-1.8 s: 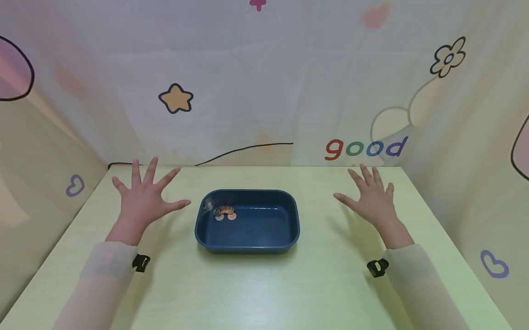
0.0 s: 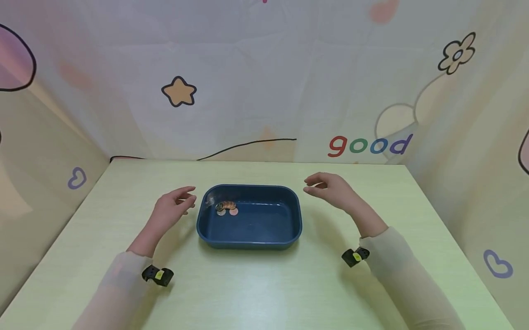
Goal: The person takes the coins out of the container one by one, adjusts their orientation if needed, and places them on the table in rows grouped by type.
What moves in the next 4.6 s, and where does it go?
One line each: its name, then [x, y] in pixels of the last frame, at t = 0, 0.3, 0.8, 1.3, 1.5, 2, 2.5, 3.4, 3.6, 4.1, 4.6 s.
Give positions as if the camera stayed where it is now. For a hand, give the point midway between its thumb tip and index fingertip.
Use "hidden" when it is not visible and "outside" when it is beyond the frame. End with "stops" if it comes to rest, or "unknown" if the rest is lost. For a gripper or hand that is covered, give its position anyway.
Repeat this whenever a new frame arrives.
left hand: [203, 190] [205, 191] [208, 194] [211, 197] [211, 198] [211, 199] [211, 199] stops
right hand: [305, 184] [294, 183] [273, 184] [257, 187] [252, 189] [242, 193] [234, 198] [227, 202] [226, 202] stops

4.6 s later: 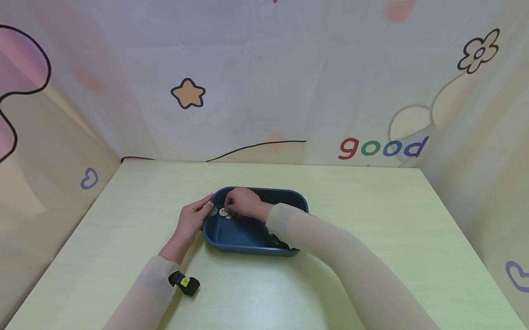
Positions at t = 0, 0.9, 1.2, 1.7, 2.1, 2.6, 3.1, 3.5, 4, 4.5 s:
silver coin: [223, 213] [226, 214] [226, 214] [231, 196] [247, 190] [269, 192] [295, 193] [309, 197] [315, 207] [316, 213]
right hand: [232, 207] [232, 211] [232, 206] [237, 192] [253, 186] [274, 188] [298, 189] [311, 194] [316, 203] [318, 208]

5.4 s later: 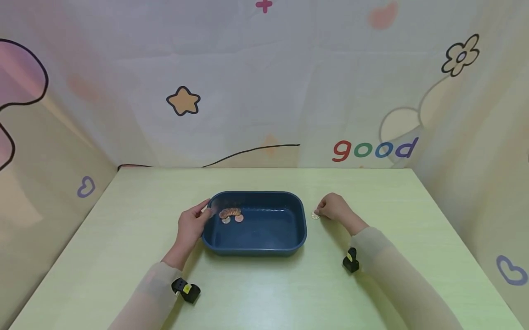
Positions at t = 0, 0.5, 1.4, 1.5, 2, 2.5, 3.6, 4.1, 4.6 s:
right hand: [316, 211] [316, 209] [305, 176] [299, 176] [267, 184] [241, 196] [228, 208] stops

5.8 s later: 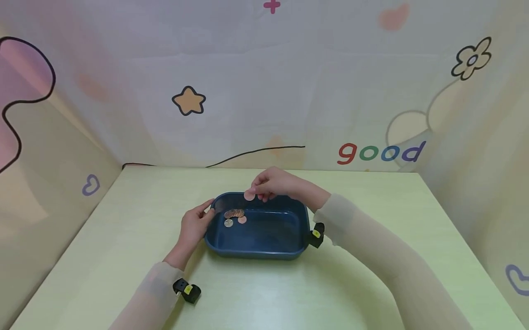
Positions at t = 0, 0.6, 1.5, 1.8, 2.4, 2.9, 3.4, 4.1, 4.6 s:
copper coin: [250, 194] [283, 205] [320, 229] [325, 234] [326, 239] stops
right hand: [255, 191] [287, 201] [320, 225] [325, 229] [326, 233] [326, 232] [326, 233] [323, 216] [316, 192]

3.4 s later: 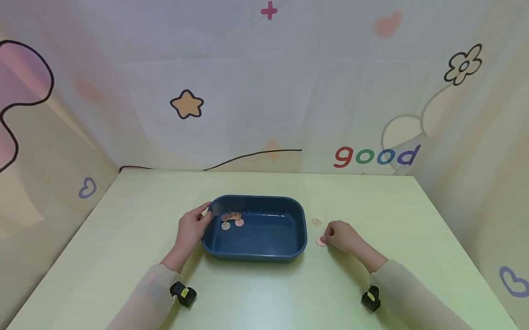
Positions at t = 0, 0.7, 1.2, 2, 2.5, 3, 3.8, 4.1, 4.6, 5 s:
right hand: [323, 235] [320, 218] [313, 194] [267, 190] [245, 199] [234, 207] [229, 214] stops

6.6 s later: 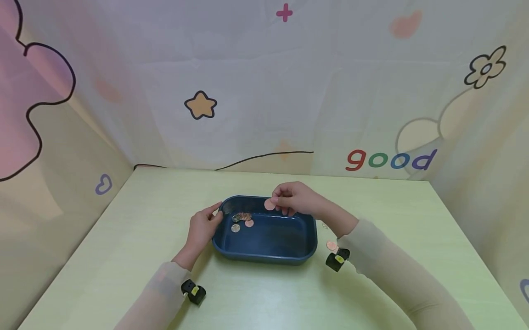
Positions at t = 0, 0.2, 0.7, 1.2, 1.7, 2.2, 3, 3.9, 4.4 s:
copper coin: [269, 204] [277, 208] [300, 222] [324, 232] [346, 243] [351, 246] stops
right hand: [275, 200] [282, 205] [303, 217] [324, 227] [345, 237] [351, 238] [354, 239] [352, 240] [353, 235]

